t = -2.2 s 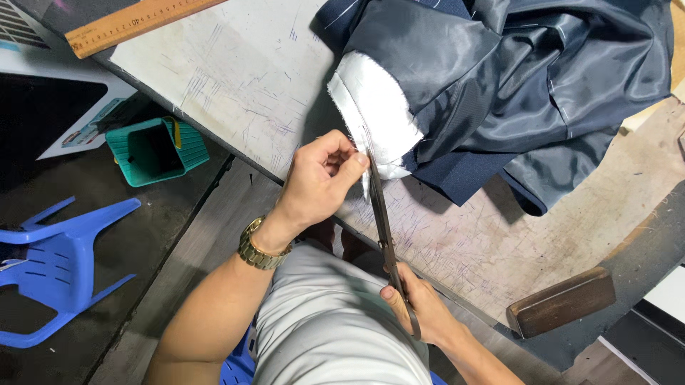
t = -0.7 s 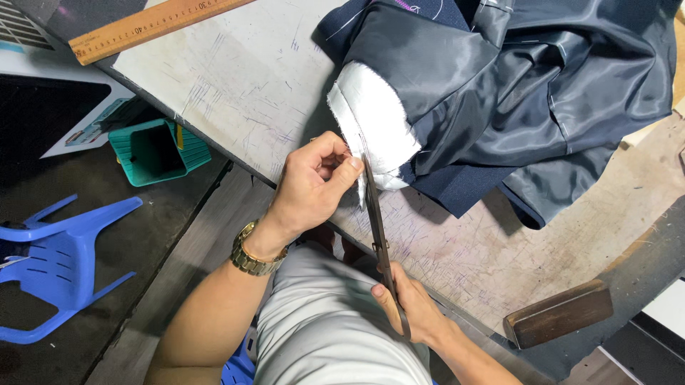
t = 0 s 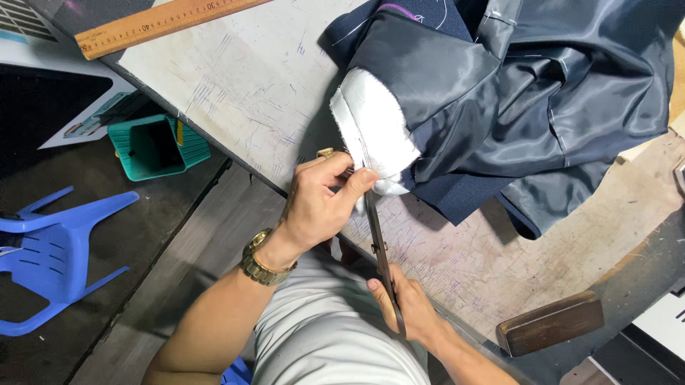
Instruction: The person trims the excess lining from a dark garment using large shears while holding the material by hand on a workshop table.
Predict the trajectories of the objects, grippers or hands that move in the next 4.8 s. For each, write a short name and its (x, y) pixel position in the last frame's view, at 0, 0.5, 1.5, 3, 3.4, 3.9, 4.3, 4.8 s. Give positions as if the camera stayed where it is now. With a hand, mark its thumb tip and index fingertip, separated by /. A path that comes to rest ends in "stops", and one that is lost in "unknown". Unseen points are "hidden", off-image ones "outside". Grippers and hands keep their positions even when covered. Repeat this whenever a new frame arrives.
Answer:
large metal tailor's shears: (380, 250) (410, 274) (400, 270) (392, 255) (406, 263) (460, 282) (429, 284) (375, 296)
navy jacket with grey lining: (498, 105) (505, 105) (490, 111) (486, 104) (507, 95) (571, 117) (509, 128) (489, 163)
left hand: (372, 171)/(346, 193) (374, 187)/(374, 193) (356, 191)/(348, 204) (374, 188)/(331, 203) (362, 104)/(369, 102) (463, 157)/(434, 160) (382, 221)/(373, 220) (374, 225)/(368, 228)
right hand: (372, 283)/(384, 289) (402, 310)/(404, 297) (402, 315)/(403, 302) (388, 293)/(403, 297) (401, 299)/(416, 305) (439, 317)/(444, 316) (418, 322)/(424, 325) (366, 338)/(368, 331)

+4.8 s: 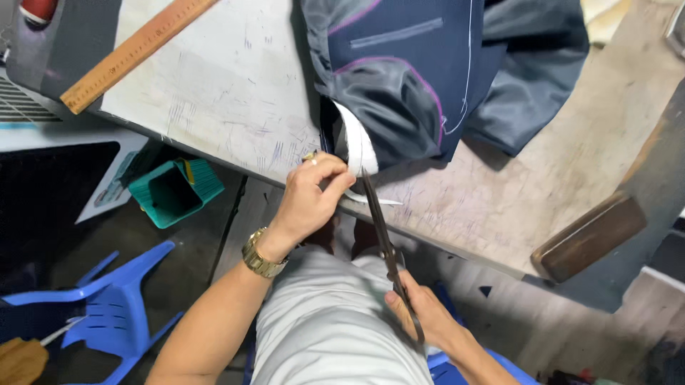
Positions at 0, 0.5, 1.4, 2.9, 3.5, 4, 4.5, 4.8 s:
large metal tailor's shears: (387, 255) (351, 260) (335, 241) (342, 244) (349, 236) stops
navy jacket with grey lining: (439, 75) (436, 97) (436, 100) (436, 96) (422, 120) (420, 124) stops
left hand: (351, 175)/(346, 180) (352, 173)/(349, 181) (362, 166)/(352, 175) (363, 162)/(351, 173) (363, 153)/(356, 163) (364, 154)/(352, 163) (359, 146)/(345, 155) (360, 147)/(346, 156)
right hand: (388, 296)/(391, 291) (350, 296)/(345, 287) (331, 277)/(328, 263) (339, 273)/(340, 268) (346, 269)/(346, 265) (348, 270)/(348, 267) (349, 266)/(349, 262) (353, 268)/(354, 264)

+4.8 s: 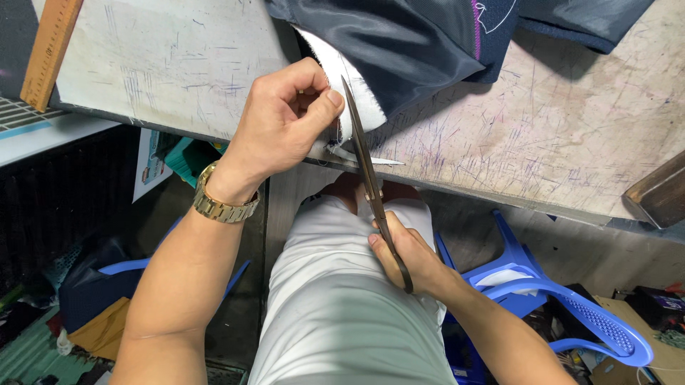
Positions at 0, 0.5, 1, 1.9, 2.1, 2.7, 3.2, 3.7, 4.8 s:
large metal tailor's shears: (374, 197) (375, 190) (392, 205) (187, 21) outside outside outside outside outside
navy jacket with grey lining: (430, 34) (432, 24) (452, 6) outside outside outside outside outside outside
left hand: (341, 93)/(323, 110) (333, 79)/(318, 95) (331, 83)/(321, 101) outside outside outside (299, 51)/(273, 28) outside outside
right hand: (373, 237)/(375, 229) (372, 234)/(372, 223) (395, 253)/(405, 254) (322, 156)/(312, 157) outside (533, 73)/(542, 32) outside outside (356, 81)/(348, 22)

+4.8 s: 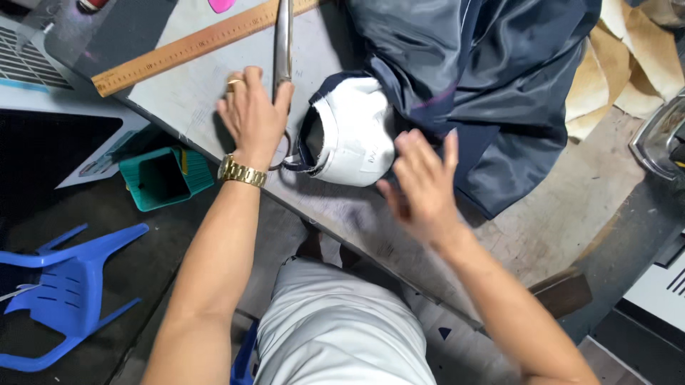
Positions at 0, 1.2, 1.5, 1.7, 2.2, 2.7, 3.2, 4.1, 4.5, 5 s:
large metal tailor's shears: (281, 86) (358, 221) (373, 240) (360, 266) (334, 277) (321, 259) (320, 251) (324, 250) (327, 247) (331, 247)
navy jacket with grey lining: (466, 91) (445, 109) (438, 124) (441, 127) (438, 136) (435, 139) (436, 138) (434, 128) (433, 123) (434, 118)
left hand: (291, 86)/(262, 74) (302, 131)/(311, 135) (345, 121)/(341, 133) (335, 133)/(309, 150) (335, 170)/(329, 178) (333, 165)/(320, 170) (333, 163)/(319, 168) (331, 153)/(322, 158) (329, 136)/(323, 149) (327, 134)/(321, 149)
right hand: (377, 182)/(390, 158) (334, 281)/(333, 263) (349, 282)/(352, 280) (340, 311)/(344, 307) (324, 322)/(325, 329) (307, 300)/(305, 293) (304, 286)/(306, 288) (313, 287)/(315, 281) (315, 282)/(318, 278) (325, 282)/(325, 279)

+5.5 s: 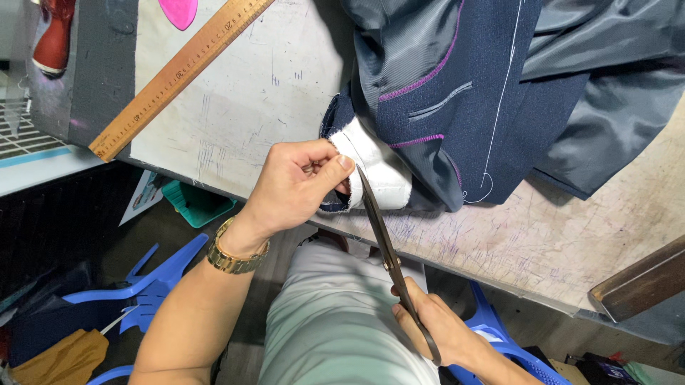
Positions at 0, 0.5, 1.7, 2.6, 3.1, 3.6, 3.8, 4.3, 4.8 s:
large metal tailor's shears: (391, 263) (398, 255) (417, 244) (423, 232) (434, 235) (617, 258) (623, 253) (539, 188) (456, 152)
navy jacket with grey lining: (498, 98) (498, 81) (499, 55) (495, 34) (510, 26) outside (591, 23) (550, 71) (540, 61)
left hand: (350, 160)/(346, 181) (349, 146)/(331, 174) (347, 135)/(330, 168) (347, 136)/(341, 169) (345, 123)/(332, 165) outside/(628, 19) (409, 206)/(384, 221) (406, 234)/(397, 220) (388, 155)/(378, 168)
right hand: (396, 307)/(395, 300) (404, 300)/(402, 291) (428, 287)/(426, 280) (437, 276)/(433, 266) (449, 277)/(453, 278) (563, 305)/(552, 285) (573, 298)/(564, 283) (505, 249)/(511, 228) (437, 205)/(449, 189)

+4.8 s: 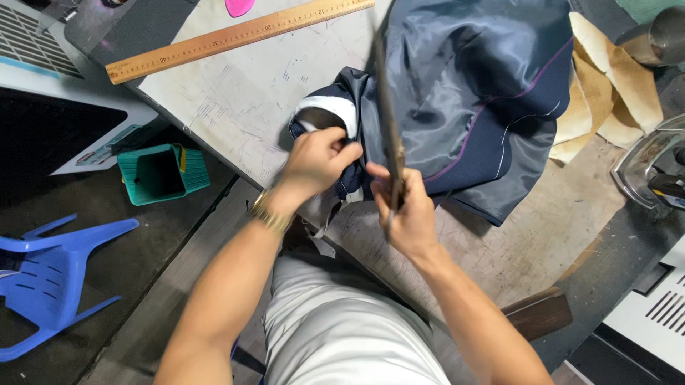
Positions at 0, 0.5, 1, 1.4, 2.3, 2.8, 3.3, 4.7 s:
large metal tailor's shears: (395, 150) (426, 149) (411, 190) (374, 230) (334, 247) (334, 241) (334, 239) (345, 238)
navy jacket with grey lining: (455, 112) (454, 119) (455, 125) (448, 135) (436, 138) (435, 130) (428, 123) (432, 105)
left hand: (350, 146)/(340, 155) (304, 93)/(316, 104) (345, 91)/(334, 101) (353, 129)/(325, 137) (344, 141)/(348, 130) (347, 135)/(343, 136) (344, 138)/(331, 141) (351, 118)/(341, 110)
right hand: (373, 185)/(385, 175) (395, 182)/(406, 180) (383, 221)/(393, 214) (355, 266)/(362, 268) (331, 283)/(332, 287) (326, 272)/(324, 266) (327, 269)/(325, 255) (337, 267)/(338, 264)

